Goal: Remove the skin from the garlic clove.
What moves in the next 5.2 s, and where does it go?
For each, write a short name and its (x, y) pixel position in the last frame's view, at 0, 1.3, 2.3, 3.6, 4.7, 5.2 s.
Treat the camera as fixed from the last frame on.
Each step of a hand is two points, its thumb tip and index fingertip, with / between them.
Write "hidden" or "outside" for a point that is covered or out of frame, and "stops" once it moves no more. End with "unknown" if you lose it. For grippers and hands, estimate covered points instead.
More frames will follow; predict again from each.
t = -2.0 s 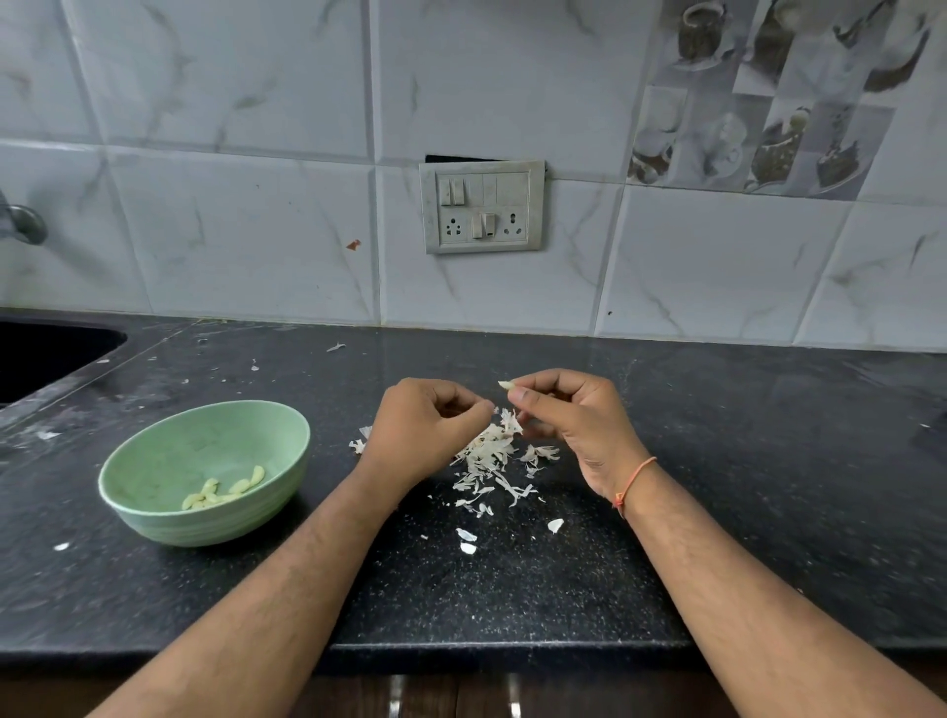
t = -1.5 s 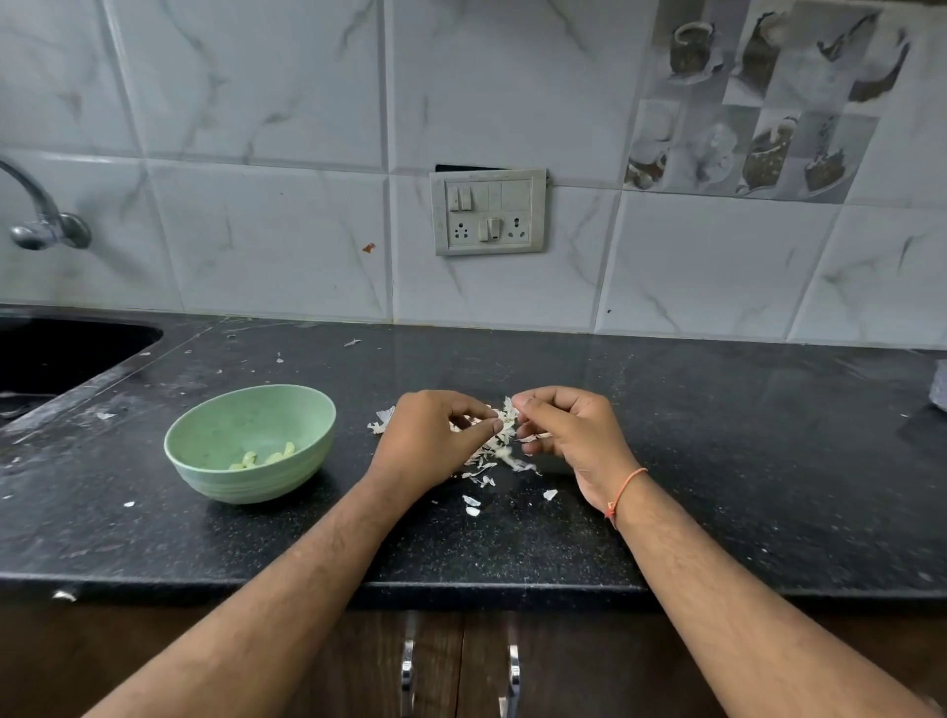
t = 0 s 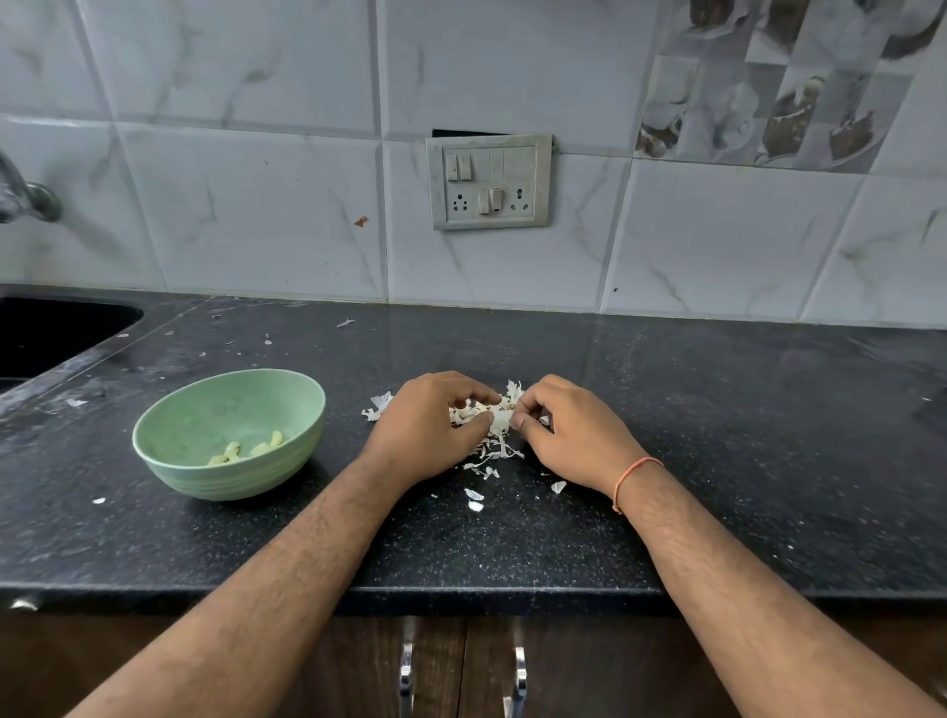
small garlic clove: (512, 416) hidden (507, 392) (497, 380) (466, 373) hidden
left hand: (492, 414)/(502, 398) (487, 412)/(494, 411) (504, 406)/(505, 376) (497, 387)/(495, 367) (458, 372)/(457, 372) (256, 399)/(262, 392)
right hand: (514, 418)/(519, 424) (500, 418)/(508, 420) (508, 394)/(509, 391) (507, 388)/(506, 371) (467, 375)/(472, 375) (294, 396)/(289, 385)

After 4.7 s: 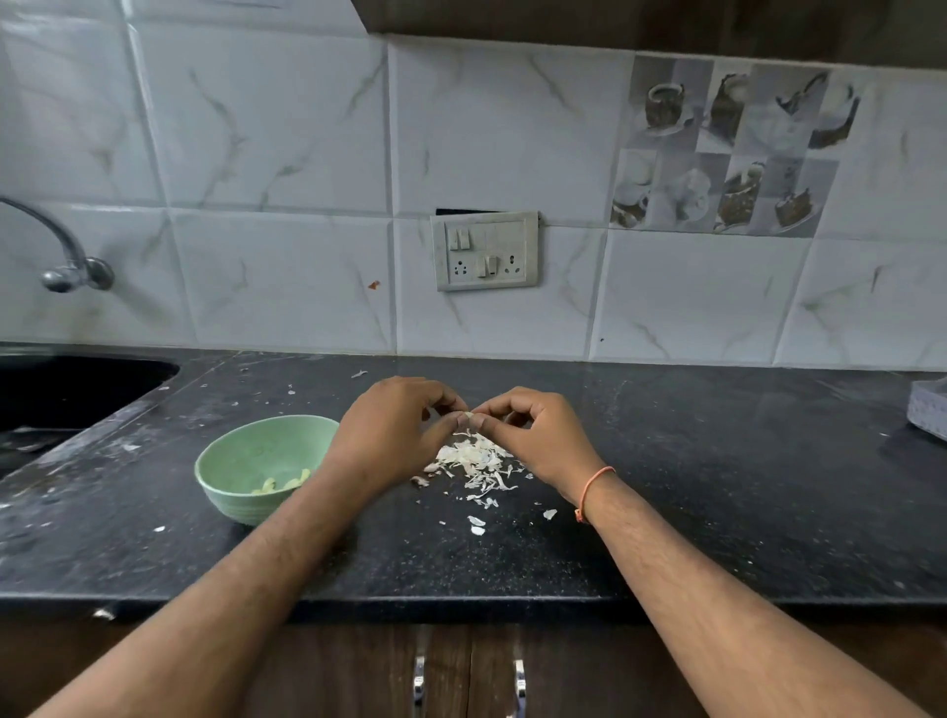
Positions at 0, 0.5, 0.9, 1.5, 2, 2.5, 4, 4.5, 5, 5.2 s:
small garlic clove: hidden hidden hidden hidden hidden hidden hidden (448, 431) (460, 427) (500, 459)
left hand: (463, 414)/(462, 414) (298, 438)/(302, 433) (374, 439)/(382, 412) (449, 458)/(425, 446) (426, 431)/(425, 442) (402, 458)/(411, 431) (441, 455)/(438, 455) (450, 448)/(459, 449) (466, 457)/(471, 439) (454, 447)/(460, 435)
right hand: (470, 417)/(474, 417) (329, 436)/(325, 427) (453, 495)/(457, 455) (482, 461)/(501, 420) (490, 438)/(489, 422) (505, 419)/(500, 412) (451, 456)/(450, 454) (451, 439)/(454, 430) (466, 435)/(464, 428) (505, 462)/(500, 455)

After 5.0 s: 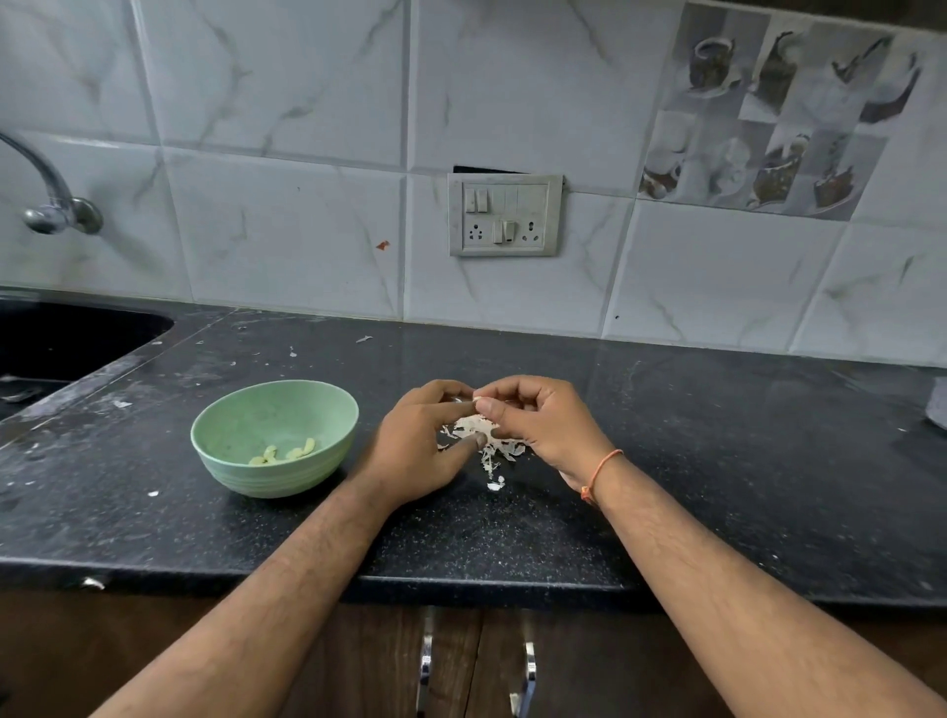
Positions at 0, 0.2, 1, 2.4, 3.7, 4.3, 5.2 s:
small garlic clove: (476, 401) (517, 437) (510, 425) (483, 408) (482, 408) (497, 399) (488, 422)
left hand: (481, 433)/(486, 414) (467, 422)/(475, 409) (495, 444)/(494, 402) (475, 413)/(468, 385) (474, 415)/(479, 420) (468, 432)/(471, 438) (477, 433)/(475, 441)
right hand: (484, 410)/(481, 402) (523, 441)/(517, 432) (514, 426)/(510, 414) (489, 424)/(492, 408) (492, 415)/(485, 405) (501, 405)/(493, 400) (493, 428)/(489, 421)

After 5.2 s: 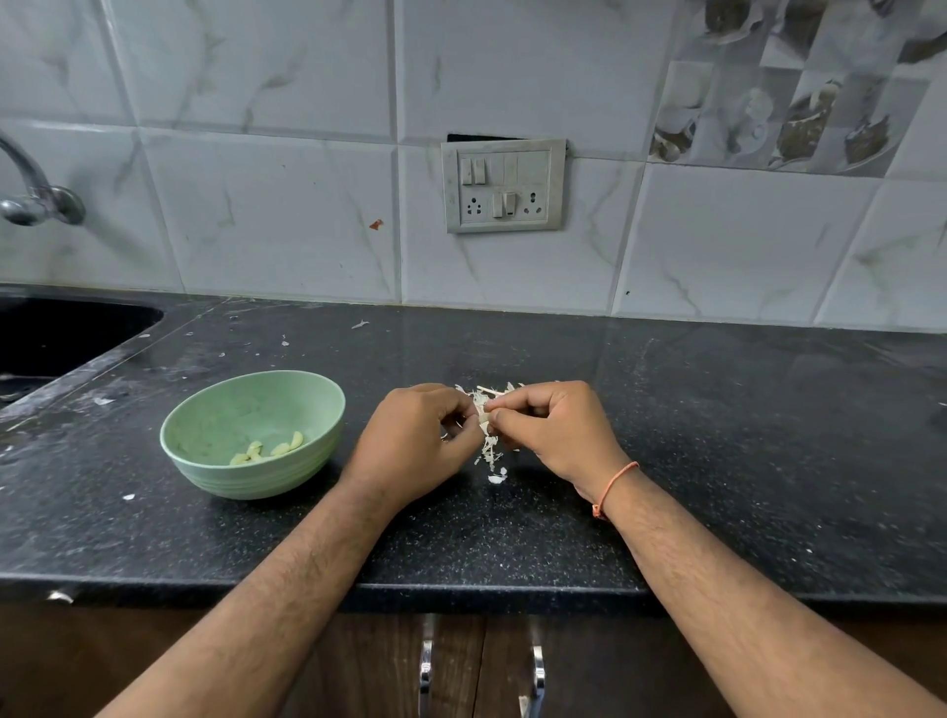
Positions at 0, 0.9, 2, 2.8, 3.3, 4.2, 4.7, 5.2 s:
left hand: (475, 423)/(473, 431) (479, 411)/(478, 399) (472, 406)/(471, 409) (469, 427)/(473, 430) (466, 412)/(471, 410) (472, 394)/(468, 383) (474, 400)/(475, 403) (467, 391)/(474, 403)
right hand: (493, 416)/(488, 409) (495, 411)/(492, 390) (488, 421)/(486, 408) (490, 412)/(488, 405) (478, 430)/(480, 410) (494, 404)/(489, 403) (491, 414)/(484, 413) (486, 420)/(482, 406)

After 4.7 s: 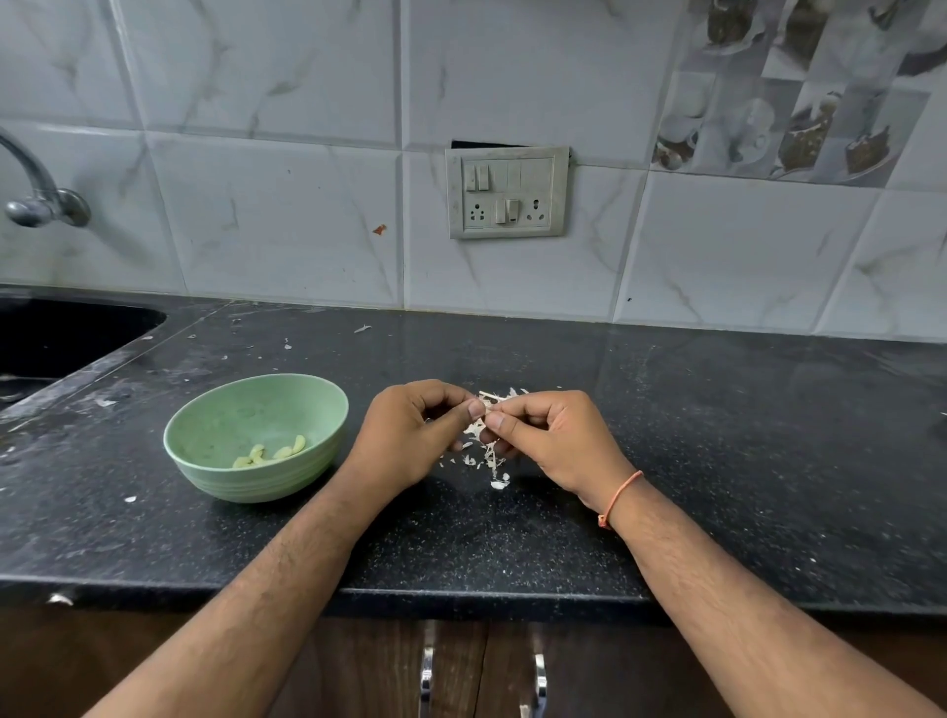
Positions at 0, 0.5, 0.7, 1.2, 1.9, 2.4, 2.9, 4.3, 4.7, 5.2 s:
left hand: (477, 406)/(478, 409) (470, 396)/(477, 409) (468, 390)/(474, 403) (463, 391)/(466, 400) (469, 386)/(472, 398) (458, 377)/(460, 386) (481, 407)/(470, 412) (482, 418)/(479, 440) (478, 406)/(485, 408) (480, 407)/(483, 417)
right hand: (495, 420)/(487, 418) (490, 426)/(485, 412) (493, 418)/(489, 409) (485, 430)/(480, 427) (484, 416)/(482, 407) (496, 405)/(498, 395) stops

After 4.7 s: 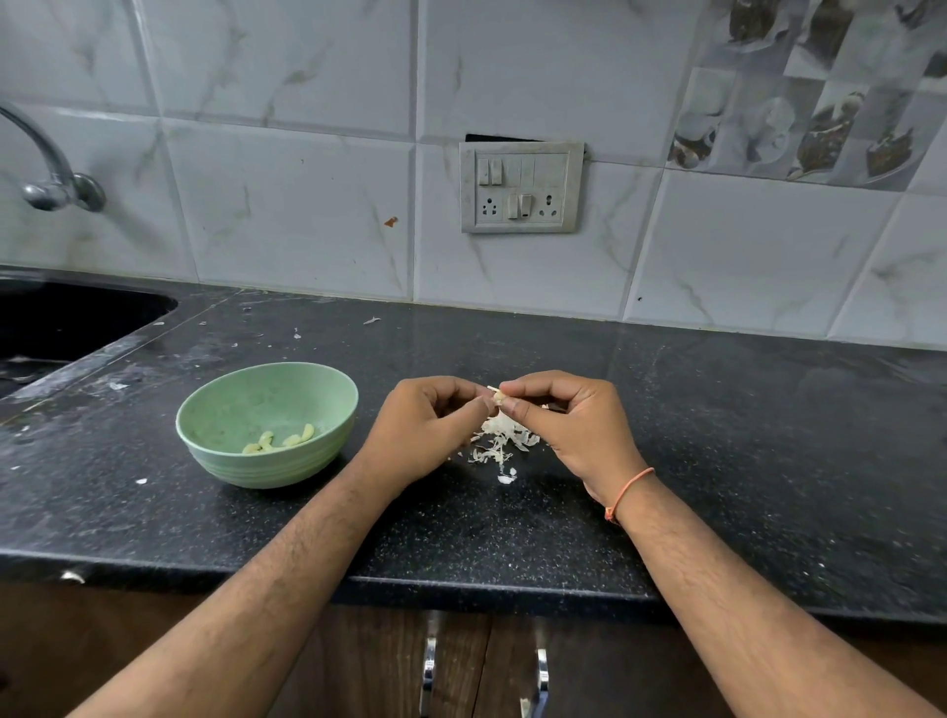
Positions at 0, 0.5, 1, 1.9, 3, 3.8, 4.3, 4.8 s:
pile of white garlic skins: (503, 432) (503, 432) (503, 432) (503, 432) (503, 432) (503, 432) (503, 432) (533, 421)
left hand: (487, 400)/(495, 402) (489, 401)/(492, 411) (494, 401)/(495, 410) (489, 418)/(494, 422) (498, 397)/(508, 391) (312, 370)/(324, 357) (497, 463)/(445, 409) (507, 401)/(519, 383)
right hand: (505, 404)/(507, 389) (501, 407)/(504, 390) (499, 410)/(501, 395) (499, 407)/(498, 401) (505, 400)/(509, 385) (399, 378)/(396, 380) (559, 445)/(555, 425) (563, 411)/(560, 402)

